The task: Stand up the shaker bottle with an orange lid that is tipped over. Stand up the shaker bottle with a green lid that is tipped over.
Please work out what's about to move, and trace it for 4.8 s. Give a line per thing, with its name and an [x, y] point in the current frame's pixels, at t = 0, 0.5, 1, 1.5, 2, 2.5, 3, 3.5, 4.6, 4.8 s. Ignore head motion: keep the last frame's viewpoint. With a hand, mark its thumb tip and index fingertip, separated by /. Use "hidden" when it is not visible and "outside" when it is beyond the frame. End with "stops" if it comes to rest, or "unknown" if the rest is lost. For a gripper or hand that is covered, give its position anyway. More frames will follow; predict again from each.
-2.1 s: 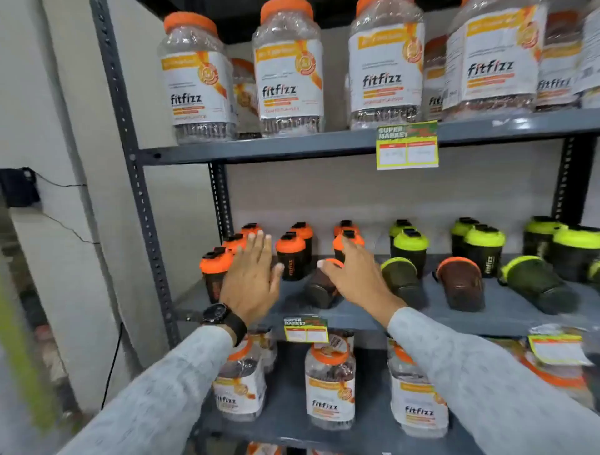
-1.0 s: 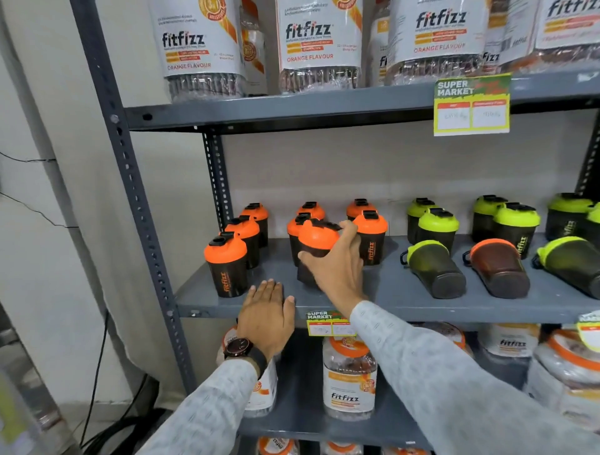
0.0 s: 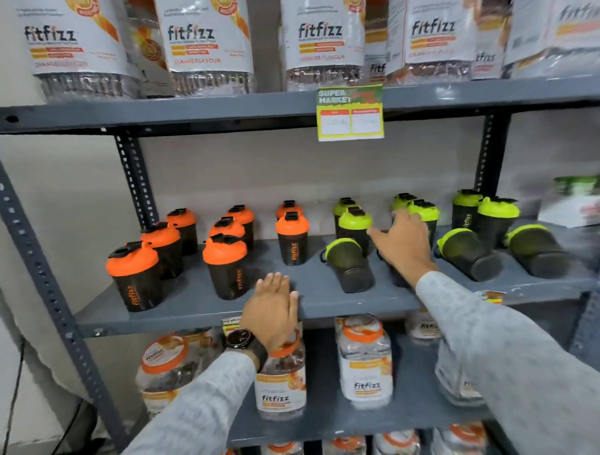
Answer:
orange-lid shaker bottle: [397, 272] [404, 255] [307, 240] [298, 256] stops
green-lid shaker bottle: [348, 265] [348, 265] [348, 265] [348, 265] [347, 265] [360, 240] [362, 251] stops
green-lid shaker bottle: [468, 254] [468, 254] [468, 254] [468, 254] [468, 254] [468, 254] [468, 254] [455, 240] [470, 231] [461, 245]
left hand: [294, 292]/[284, 281] [290, 293]/[278, 283] [292, 300]/[272, 283] [292, 304]/[272, 283] [303, 296]/[278, 284] [305, 297]/[279, 281] [302, 296]/[278, 281] [379, 288]/[361, 268] [438, 283]/[411, 271] [438, 283]/[410, 272]
right hand: [370, 231]/[397, 222] [384, 238]/[403, 246] [284, 243]/[324, 217] [279, 263]/[320, 237] [339, 247]/[355, 258] [350, 233]/[366, 237] [344, 258]/[380, 243] [454, 234]/[468, 218] [471, 233]/[505, 215] [458, 252]/[491, 230]

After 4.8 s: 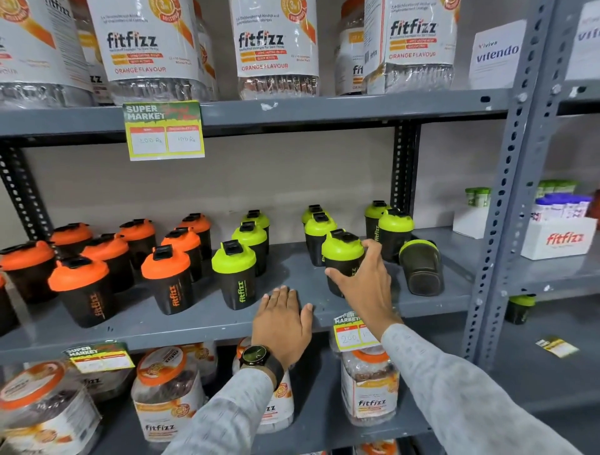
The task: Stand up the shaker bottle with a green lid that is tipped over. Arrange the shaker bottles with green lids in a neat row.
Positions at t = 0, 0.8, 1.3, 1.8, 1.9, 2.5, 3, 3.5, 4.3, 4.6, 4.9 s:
green-lid shaker bottle: [421, 266] [420, 266] [414, 239] [407, 259] [407, 258] [414, 257] [421, 253] stops
left hand: [306, 304]/[291, 292] [307, 305]/[290, 297] [308, 305]/[292, 289] [306, 302]/[291, 288] [311, 293]/[296, 279] [372, 273]/[327, 258] [358, 275]/[326, 255] [360, 275]/[325, 256] [361, 274]/[316, 256] [352, 281]/[304, 261] [241, 297]/[223, 282]
right hand: [327, 272]/[361, 249] [409, 252]/[427, 263] [402, 238]/[432, 218] [391, 269]/[435, 236] [398, 275]/[445, 240] [401, 277]/[423, 253] [405, 272]/[438, 251] [408, 274]/[439, 250] [408, 275]/[441, 249] [418, 277]/[454, 253] [350, 283]/[363, 270]

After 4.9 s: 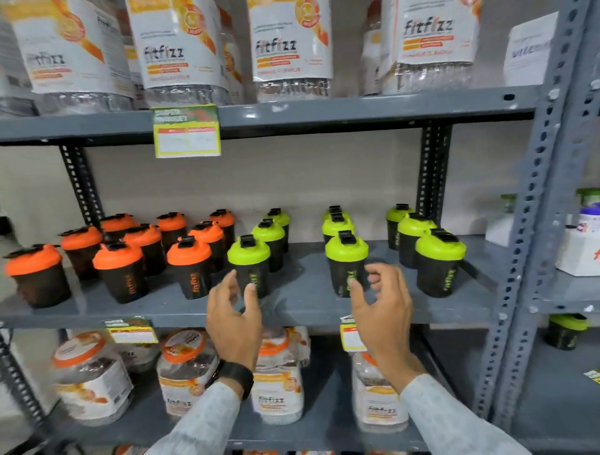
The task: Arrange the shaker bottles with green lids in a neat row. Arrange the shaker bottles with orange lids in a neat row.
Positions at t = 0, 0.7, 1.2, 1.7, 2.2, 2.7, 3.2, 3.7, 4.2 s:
orange-lid shaker bottle: [121, 272] [121, 272] [121, 272] [121, 272] [121, 272] [121, 272] [111, 272] [103, 272] [95, 272]
left hand: [249, 287]/[234, 272] [204, 280]/[173, 262] [193, 286]/[171, 262] [191, 287]/[171, 261] [134, 296]/[123, 280] [42, 290]/outside [44, 290]/[18, 269] [41, 289]/[16, 269] [35, 292]/outside
right hand: [355, 283]/[368, 271] [230, 286]/[277, 254] [232, 287]/[265, 272] [232, 286]/[266, 269] [223, 299]/[243, 277] [95, 300]/[143, 255] [85, 294]/[122, 270] [78, 293]/[117, 273] [58, 295]/[122, 263]

